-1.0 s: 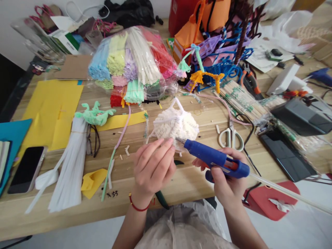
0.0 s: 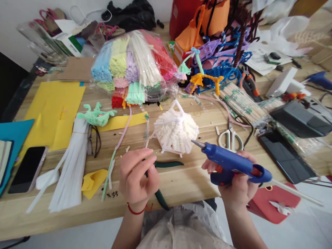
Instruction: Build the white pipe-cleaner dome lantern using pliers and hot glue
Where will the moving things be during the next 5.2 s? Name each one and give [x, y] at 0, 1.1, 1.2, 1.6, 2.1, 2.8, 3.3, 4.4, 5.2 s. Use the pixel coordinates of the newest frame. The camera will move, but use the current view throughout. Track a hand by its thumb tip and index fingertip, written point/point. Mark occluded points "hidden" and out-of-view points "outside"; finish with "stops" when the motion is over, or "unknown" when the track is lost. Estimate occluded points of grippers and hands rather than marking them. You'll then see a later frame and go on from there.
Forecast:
blue hot glue gun: [233, 163] [236, 163] [229, 162] [219, 156] [229, 174] [212, 152] [209, 159] stops
tiny white pipe-cleaner snippet: [155, 154] [127, 150] [127, 150] [129, 150] [128, 150] [126, 150] [129, 155] [132, 170] [132, 169]
left hand: [149, 164]/[155, 160] [127, 154]/[125, 151] [129, 153]/[126, 150] [130, 151]/[129, 154] [130, 152]/[128, 151] [127, 154]/[130, 154] [129, 158]/[127, 156] [132, 172]/[115, 167] [139, 177]/[131, 156]
right hand: [241, 174]/[236, 159] [233, 169]/[243, 153] [227, 170]/[235, 155] [217, 165]/[226, 155] [220, 183]/[235, 167] [214, 159]/[214, 144] [198, 170]/[193, 158] [164, 185]/[164, 166] [160, 194]/[159, 181]

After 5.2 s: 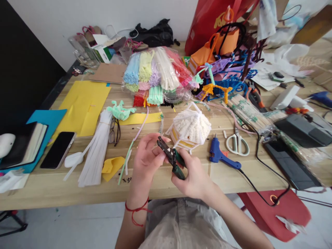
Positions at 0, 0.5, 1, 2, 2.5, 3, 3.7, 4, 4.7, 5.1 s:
blue hot glue gun: [219, 154] [219, 154] [219, 154] [217, 151] [247, 152] [228, 146] stops
green-handled pliers: [174, 158] [172, 163] [173, 165] [168, 163] stops
tiny white pipe-cleaner snippet: [160, 147] [160, 147] [147, 142] [158, 141] [160, 140] [159, 142] [172, 136] [189, 128] [193, 124] [192, 124]
left hand: [166, 152]/[158, 138] [165, 153]/[161, 141] [153, 144]/[146, 138] [157, 142]/[151, 136] [160, 141]/[154, 138] [159, 143]/[154, 140] [171, 138]/[167, 134] [187, 131]/[185, 127] [190, 129]/[191, 122] [189, 131]/[193, 124]
right hand: [176, 175]/[176, 164] [172, 179]/[171, 171] [172, 182]/[172, 177] [226, 164]/[217, 149] [241, 160]/[249, 148] [220, 156]/[234, 149] [222, 155]/[232, 150] [220, 157]/[231, 149] [221, 156]/[230, 148] [219, 156]/[229, 147]

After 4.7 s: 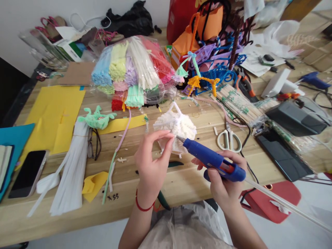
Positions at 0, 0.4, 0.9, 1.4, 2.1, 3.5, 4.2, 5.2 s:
blue hot glue gun: [213, 160] [213, 159] [213, 159] [214, 157] [245, 165] [209, 149] [211, 154] [211, 154]
short white pipe-cleaner piece: [146, 146] [146, 146] [146, 146] [146, 146] [146, 146] [146, 146] [145, 148] [158, 181]
left hand: [171, 139]/[169, 133] [170, 143]/[171, 137] [174, 138]/[176, 120] [175, 136]/[181, 120] [176, 137]/[179, 120] [109, 170]/[110, 169] [148, 151]/[147, 148] [157, 186]/[151, 172]
right hand: [208, 169]/[218, 158] [206, 168]/[217, 157] [206, 168]/[216, 157] [210, 165]/[218, 155] [238, 170]/[252, 166] [216, 157]/[214, 142] [177, 176]/[176, 169] [161, 172]/[161, 172]

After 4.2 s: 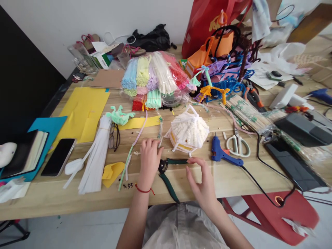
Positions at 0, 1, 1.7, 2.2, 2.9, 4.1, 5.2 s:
short white pipe-cleaner piece: [160, 143] [176, 166] [184, 167] [186, 165] [188, 162] [179, 163] [177, 160]
left hand: [162, 147]/[161, 144] [173, 173]/[169, 159] [185, 177]/[185, 155] [177, 163]/[182, 158] [169, 159]/[177, 151] [173, 157]/[172, 168] [172, 153]/[168, 166]
right hand: [189, 169]/[189, 163] [178, 160]/[177, 162] [182, 161]/[181, 160] [186, 170]/[187, 164] [191, 169]/[193, 166] [179, 166]/[179, 167] [182, 165]/[177, 167]

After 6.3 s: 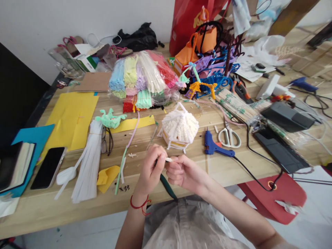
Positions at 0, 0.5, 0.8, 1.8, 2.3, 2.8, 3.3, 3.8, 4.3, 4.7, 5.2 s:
left hand: [163, 155]/[164, 165] [163, 158]/[163, 169] [165, 159]/[165, 169] [165, 158]/[166, 169] [167, 162]/[171, 168] [170, 158]/[172, 155] [165, 157]/[168, 153] [165, 156]/[165, 156] [166, 159]/[167, 158] [165, 156]/[166, 157] [176, 167]/[172, 159]
right hand: [170, 161]/[180, 170] [171, 166]/[172, 174] [170, 164]/[170, 176] [172, 163]/[169, 167] [174, 165]/[181, 173] [174, 160]/[171, 168] [175, 162]/[170, 166] [174, 162]/[170, 166] [172, 163]/[164, 165] [171, 159]/[169, 161] [172, 160]/[175, 163]

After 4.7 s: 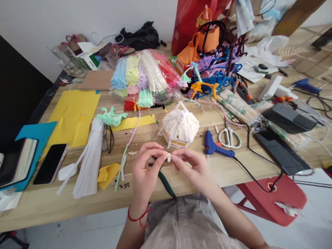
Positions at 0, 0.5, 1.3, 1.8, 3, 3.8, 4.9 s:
short white pipe-cleaner piece: [169, 158] [173, 159] [174, 154] [175, 156] [174, 158] [183, 161] [168, 156]
left hand: [165, 154]/[166, 155] [175, 165]/[172, 157] [168, 158]/[173, 155] [170, 159]/[169, 153] [169, 158]/[174, 162] [183, 166]/[184, 171] [168, 158]/[168, 156]
right hand: [171, 157]/[169, 159] [172, 158]/[174, 161] [175, 156]/[176, 155] [175, 159]/[178, 158] [174, 155]/[175, 166] [185, 162]/[189, 171] [218, 152]/[212, 138]

